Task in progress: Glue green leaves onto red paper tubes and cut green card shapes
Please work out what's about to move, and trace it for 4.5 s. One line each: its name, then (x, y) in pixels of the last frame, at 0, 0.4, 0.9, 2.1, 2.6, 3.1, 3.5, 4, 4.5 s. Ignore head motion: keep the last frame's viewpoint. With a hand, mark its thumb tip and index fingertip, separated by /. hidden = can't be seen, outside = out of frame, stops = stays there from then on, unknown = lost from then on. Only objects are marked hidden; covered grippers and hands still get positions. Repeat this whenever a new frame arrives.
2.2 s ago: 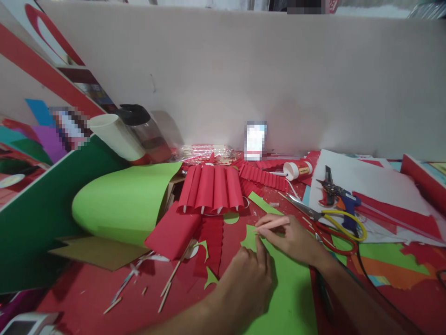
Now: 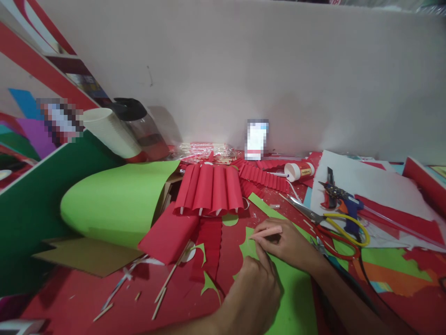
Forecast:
pink pen: (267, 232) (267, 232) (270, 226) (270, 225) (274, 222) stops
right hand: (257, 238)/(252, 243) (259, 236)/(254, 241) (261, 233)/(257, 235) (264, 231)/(260, 235) (266, 229)/(262, 233) (268, 229)/(266, 233) (269, 229)/(268, 234) (269, 229)/(269, 234) (267, 229)/(265, 233)

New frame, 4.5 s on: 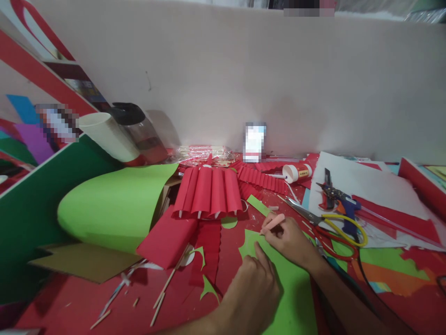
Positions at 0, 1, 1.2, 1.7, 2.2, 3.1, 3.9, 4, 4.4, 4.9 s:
green card sheet with circular cutouts: (289, 294) (288, 294) (288, 293) (288, 294) (288, 294) (288, 293) (273, 302) stops
pink pen: (273, 223) (270, 225) (267, 228) (273, 224) (274, 224) (266, 232) (288, 244) (285, 242) (282, 241) (288, 218)
small green card circle: hidden hidden hidden hidden hidden hidden (257, 243) (259, 244) (254, 251) (227, 244)
left hand: (273, 283)/(268, 256) (272, 282)/(267, 256) (273, 282)/(267, 255) (272, 284)/(268, 256) (272, 283)/(267, 257) (272, 283)/(267, 258) (257, 252)/(258, 239) (257, 251)/(256, 239) (248, 249)/(247, 240) (218, 236)/(223, 230)
right hand: (266, 231)/(264, 235) (263, 233)/(258, 237) (261, 236)/(255, 239) (265, 231)/(262, 235) (266, 231)/(265, 236) (257, 237)/(251, 240) (279, 248)/(269, 238) (277, 250)/(269, 239) (275, 253)/(269, 240) (287, 224)/(276, 212)

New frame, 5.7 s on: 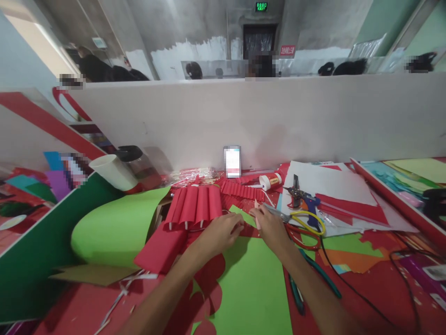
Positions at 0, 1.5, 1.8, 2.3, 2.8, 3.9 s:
green card sheet with circular cutouts: (252, 288) (252, 288) (252, 288) (252, 288) (252, 288) (250, 301)
pink pen: (257, 212) (269, 219) (265, 220) (261, 221) (266, 214) (252, 215)
left hand: (241, 226)/(244, 230) (244, 227)/(245, 229) (245, 229)/(246, 230) (245, 231)/(245, 234) (238, 235)/(244, 229) (231, 248)/(236, 249)
right hand: (258, 219)/(251, 214) (261, 215)/(257, 219) (257, 217)/(255, 222) (252, 221)/(255, 226) (261, 217)/(258, 219) (295, 220)/(289, 213)

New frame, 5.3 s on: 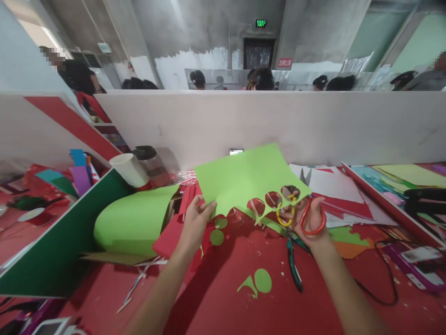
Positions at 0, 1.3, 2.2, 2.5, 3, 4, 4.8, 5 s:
green card sheet with circular cutouts: (247, 181) (251, 210) (227, 168) (223, 178) (216, 184) (215, 186) stops
scissors with red and yellow handles: hidden (302, 195) (266, 228) (253, 227) (243, 230) stops
left hand: (219, 203)/(212, 201) (242, 233)/(240, 236) (231, 207)/(229, 219) (231, 211)/(230, 223) (228, 211)/(228, 208) (228, 212)/(228, 213) (227, 211)/(227, 213) (227, 211)/(224, 208)

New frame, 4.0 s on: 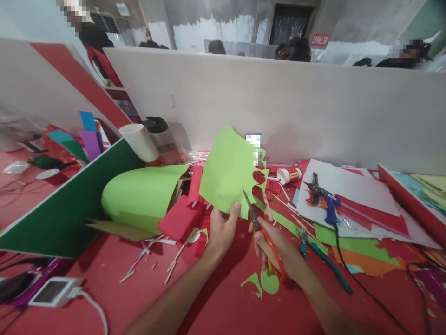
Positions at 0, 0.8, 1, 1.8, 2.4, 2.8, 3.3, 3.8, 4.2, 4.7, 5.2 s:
green card sheet with circular cutouts: (231, 171) (229, 172) (230, 173) (234, 174) (237, 173) (244, 175) (247, 175) (252, 179) (255, 181) (255, 182) (258, 185)
scissors with red and yellow handles: (258, 227) (257, 227) (257, 228) (261, 226) (263, 227) (266, 227) stops
left hand: (241, 203)/(240, 204) (240, 202)/(239, 203) (240, 202)/(236, 198) (242, 204)/(239, 197) (242, 205)/(240, 197) (245, 207)/(242, 198) (246, 207)/(241, 194) (248, 211)/(243, 204) (250, 213)/(244, 206) (248, 213)/(244, 206) (244, 208)/(242, 198)
right hand: (249, 234)/(247, 232) (247, 235)/(247, 232) (248, 235)/(247, 232) (250, 234)/(251, 232) (254, 234)/(255, 234) (260, 233)/(260, 234) (260, 235)/(261, 236) (264, 233)/(261, 233) (263, 237)/(261, 235) (260, 239)/(262, 238) (259, 239)/(262, 239)

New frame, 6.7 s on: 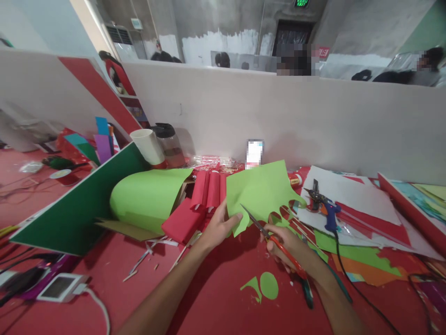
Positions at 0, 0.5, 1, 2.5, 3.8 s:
green card sheet with circular cutouts: (263, 192) (272, 197) (269, 200) (276, 203) (275, 203)
left hand: (246, 213)/(242, 194) (245, 217)/(243, 198) (244, 217)/(242, 197) (244, 209)/(241, 198) (243, 209)/(235, 187)

